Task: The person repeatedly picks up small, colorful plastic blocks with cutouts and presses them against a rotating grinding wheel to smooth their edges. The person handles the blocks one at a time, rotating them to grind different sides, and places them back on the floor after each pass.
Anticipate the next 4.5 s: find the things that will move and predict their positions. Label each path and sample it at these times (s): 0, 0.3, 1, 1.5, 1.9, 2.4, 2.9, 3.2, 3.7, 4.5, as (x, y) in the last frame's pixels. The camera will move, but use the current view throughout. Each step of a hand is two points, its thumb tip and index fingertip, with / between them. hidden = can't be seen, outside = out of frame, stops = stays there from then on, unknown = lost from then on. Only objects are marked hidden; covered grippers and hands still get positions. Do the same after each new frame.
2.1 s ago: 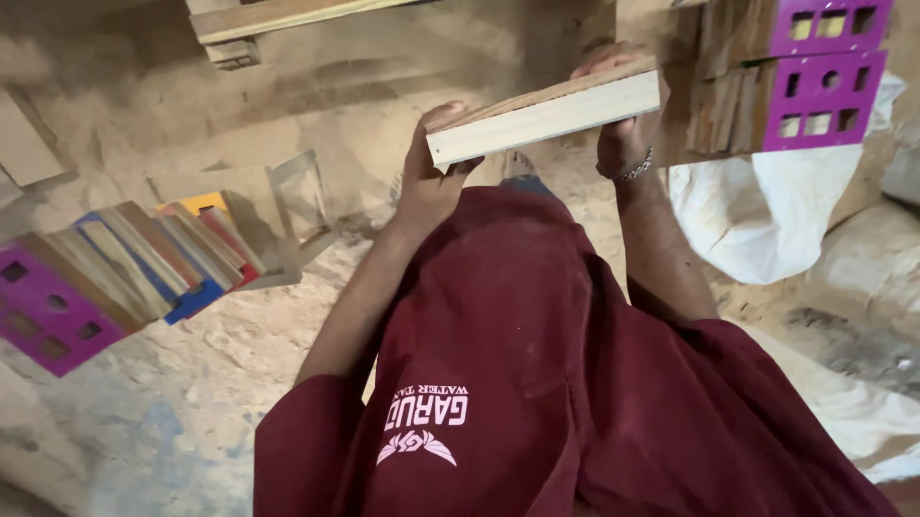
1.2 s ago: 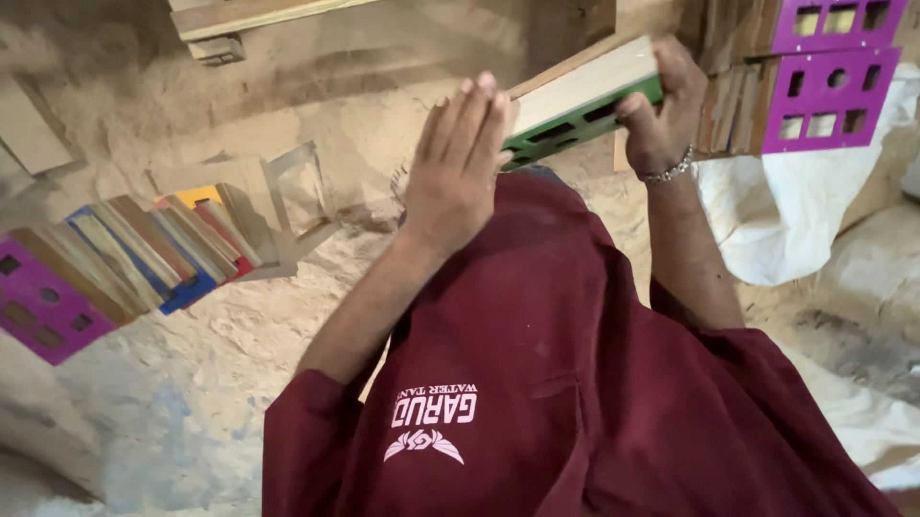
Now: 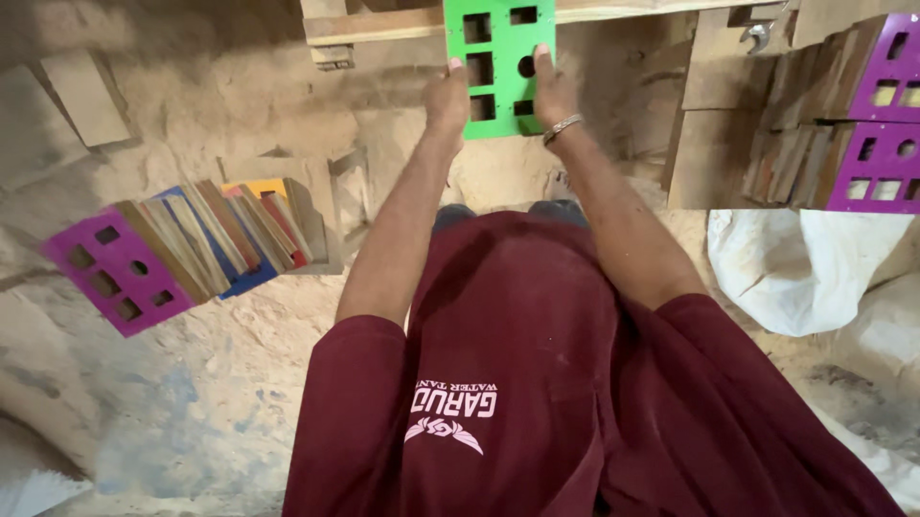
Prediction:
green-faced block with cutouts: (502, 65) (543, 53) (666, 86) (560, 291) (484, 75) (585, 1) (694, 47) (684, 208) (531, 188) (561, 68)
left hand: (458, 66)/(463, 78) (479, 72)/(485, 76) (617, 46)/(601, 52) (530, 169)/(532, 154) (452, 63)/(464, 75) (482, 67)/(480, 79) (595, 51)/(574, 69) (612, 135)/(566, 98) (500, 104)/(505, 98) (517, 78)/(517, 86)
right hand: (544, 49)/(542, 71) (568, 57)/(562, 93) (711, 37)/(686, 73) (624, 122)/(642, 100) (559, 33)/(554, 63) (588, 28)/(584, 56) (712, 21)/(699, 61) (712, 100)/(717, 98) (571, 84)/(565, 85) (602, 50)/(589, 90)

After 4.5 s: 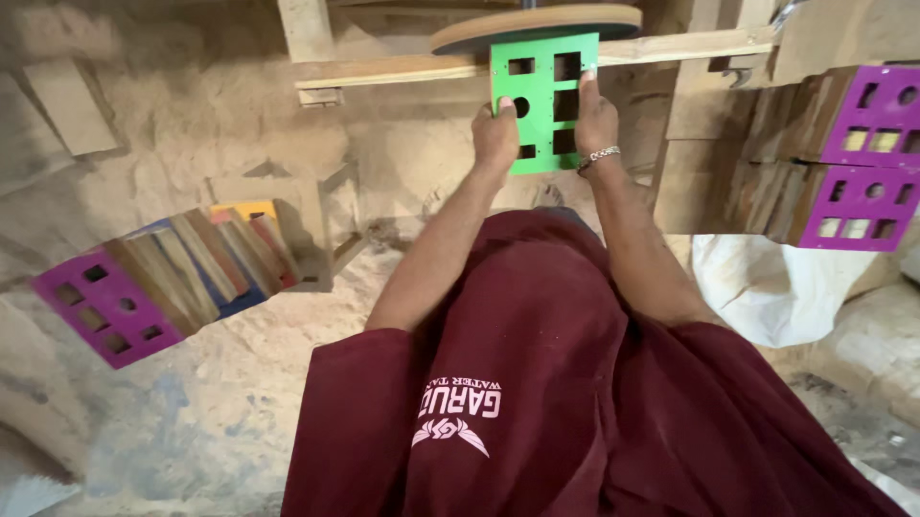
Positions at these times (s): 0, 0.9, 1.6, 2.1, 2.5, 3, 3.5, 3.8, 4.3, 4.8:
green-faced block with cutouts: (543, 103) (777, 178) (854, 130) outside stops
purple-faced block with cutouts: (106, 307) (106, 307) (106, 307) (36, 312) (43, 318) (330, 231) (484, 169) (465, 88) (507, 92) (686, 75)
left hand: (506, 97)/(507, 103) (696, 160)/(679, 134) (366, 259)/(356, 251) (102, 291)/(42, 305) (90, 284)/(66, 300) (311, 233)/(342, 226) (422, 155)/(433, 150) (409, 73)/(421, 82) (456, 85)/(468, 101) (638, 61)/(616, 83)
right hand: (590, 72)/(577, 109) (759, 201)/(764, 195) (852, 148)/(850, 154) (511, 200)/(522, 186) (498, 223)/(505, 217) (384, 279)/(385, 218) (528, 151)/(534, 131) (520, 63)/(510, 84) (569, 66)/(552, 88) (763, 58)/(725, 88)

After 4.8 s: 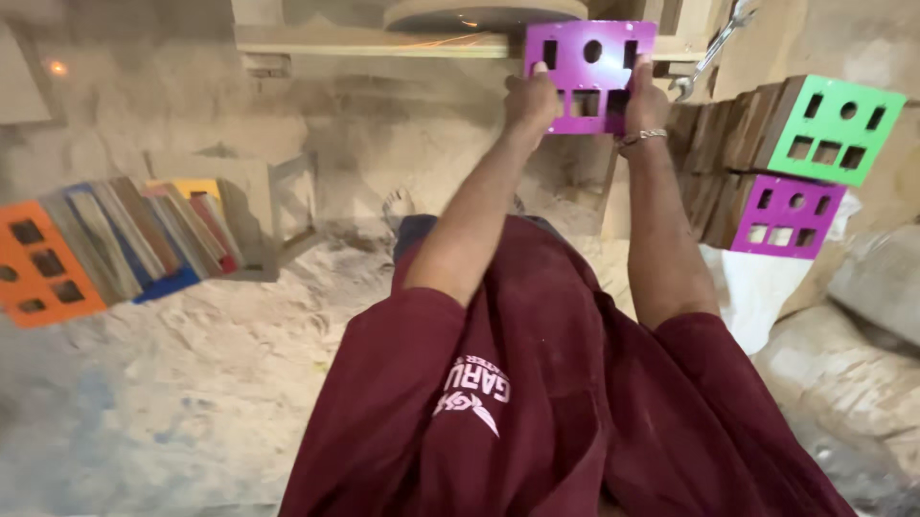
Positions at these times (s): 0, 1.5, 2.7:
purple-faced block with cutouts: (586, 78) (489, 101) (512, 178)
left hand: (545, 65)/(531, 86) (441, 86)/(448, 100) (478, 189)/(473, 162)
right hand: (647, 62)/(623, 90) (546, 72)/(536, 107) (530, 157)/(548, 129)

